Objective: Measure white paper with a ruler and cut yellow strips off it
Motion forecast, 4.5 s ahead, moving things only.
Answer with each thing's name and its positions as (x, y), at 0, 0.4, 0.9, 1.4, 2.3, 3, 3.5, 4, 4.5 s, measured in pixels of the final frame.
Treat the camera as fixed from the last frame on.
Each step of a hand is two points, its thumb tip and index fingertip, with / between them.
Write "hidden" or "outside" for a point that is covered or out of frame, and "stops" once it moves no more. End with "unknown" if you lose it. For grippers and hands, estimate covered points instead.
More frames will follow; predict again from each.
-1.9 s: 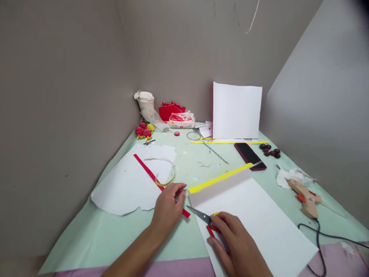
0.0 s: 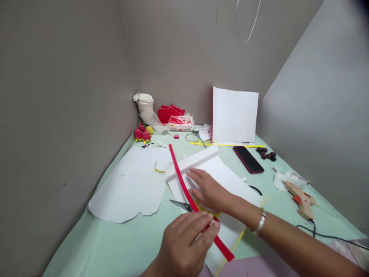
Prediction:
white paper sheet with yellow back: (216, 200) (223, 207) (223, 212) (217, 206) (218, 207) stops
red and yellow handled scissors: (193, 209) (189, 203) (201, 209) (199, 207) (232, 193) (228, 201) stops
long red strip: (193, 205) (193, 216) (203, 235) (195, 225) (216, 220) (203, 229) (197, 231) (193, 229) (190, 229)
left hand: (204, 234)/(221, 230) (210, 235)/(222, 233) (198, 210)/(204, 198) (182, 195)/(174, 180) (186, 202)/(179, 184) (193, 227)/(184, 199) (187, 229)/(178, 198) (179, 220)/(177, 203) (175, 216)/(174, 192)
right hand: (191, 190)/(188, 175) (203, 211)/(196, 197) (205, 214)/(196, 199) (209, 214)/(198, 204) (201, 192)/(204, 176) (194, 212)/(182, 198) (184, 208)/(172, 197) (179, 207)/(167, 197) (177, 208)/(165, 196)

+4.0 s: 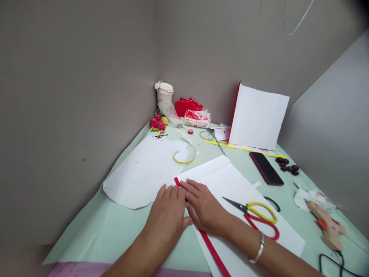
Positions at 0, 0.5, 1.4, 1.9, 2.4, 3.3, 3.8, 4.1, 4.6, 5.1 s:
left hand: (187, 218)/(186, 200) (183, 212)/(185, 188) (186, 217)/(182, 189) (189, 218)/(184, 189) (187, 215)/(183, 187) (188, 216)/(183, 189) stops
right hand: (188, 204)/(177, 191) (186, 204)/(176, 189) (192, 206)/(179, 190) (195, 208)/(179, 191) stops

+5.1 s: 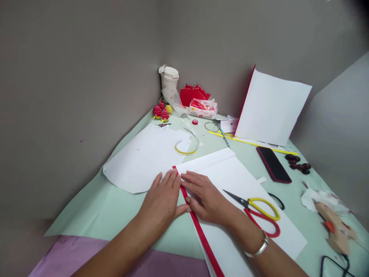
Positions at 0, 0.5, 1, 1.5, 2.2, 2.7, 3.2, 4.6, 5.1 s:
long red strip: (195, 220) (195, 221) (198, 226) (202, 236) (200, 224) (198, 221) (192, 208) (190, 204) (191, 204)
left hand: (188, 206)/(181, 180) (187, 206)/(180, 179) (186, 208)/(182, 178) (185, 195)/(181, 177) (181, 179)/(180, 163) (183, 182)/(179, 164) (182, 185)/(179, 165) stops
right hand: (191, 200)/(179, 182) (191, 200)/(180, 182) (192, 201)/(179, 183) (190, 202)/(179, 184) (187, 185)/(177, 169) (190, 192)/(180, 174) (191, 196)/(181, 177) (188, 195)/(179, 176) (189, 185)/(180, 172)

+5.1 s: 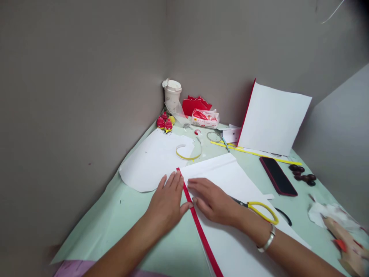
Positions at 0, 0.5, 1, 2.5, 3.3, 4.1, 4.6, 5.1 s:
long red strip: (197, 221) (198, 223) (199, 226) (203, 235) (199, 227) stops
left hand: (189, 202)/(184, 179) (190, 204)/(186, 179) (191, 204)/(185, 180) (191, 203)/(185, 179) (189, 203)/(184, 179) (190, 203)/(185, 179) (186, 196)/(185, 174) (168, 180)/(174, 168)
right hand: (195, 201)/(185, 188) (191, 191)/(180, 177) (194, 187)/(184, 180) (196, 197)/(184, 192) (195, 197)/(183, 188) stops

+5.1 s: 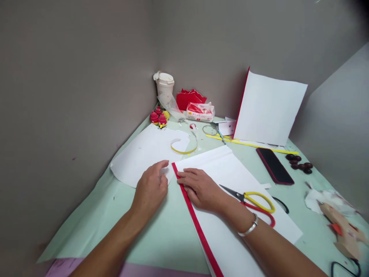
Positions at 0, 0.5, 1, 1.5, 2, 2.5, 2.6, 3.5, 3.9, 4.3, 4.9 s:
left hand: (162, 175)/(168, 163) (166, 185)/(178, 174) (172, 182)/(179, 172) (181, 188)/(180, 174) (185, 191)/(180, 173) (186, 197)/(180, 173) stops
right hand: (190, 189)/(176, 184) (189, 188)/(175, 184) (190, 189)/(174, 184) (189, 189)/(177, 185) (191, 190)/(178, 184) (190, 192)/(178, 184) (190, 192)/(178, 184) (189, 192)/(180, 178) (188, 184)/(177, 175) (188, 180)/(181, 174) (211, 168)/(206, 162)

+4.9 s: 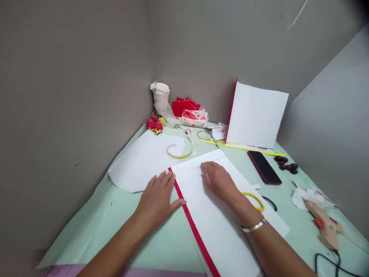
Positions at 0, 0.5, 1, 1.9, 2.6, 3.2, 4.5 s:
red and yellow handled scissors: (247, 197) (235, 197) (231, 190) (222, 185) (213, 167) (218, 169) (217, 169)
right hand: (206, 171)/(201, 165) (238, 206)/(233, 191) (231, 191)/(227, 187) (221, 187)/(218, 184) (205, 164)/(206, 162) (212, 166)/(214, 166) (215, 145)/(218, 142)

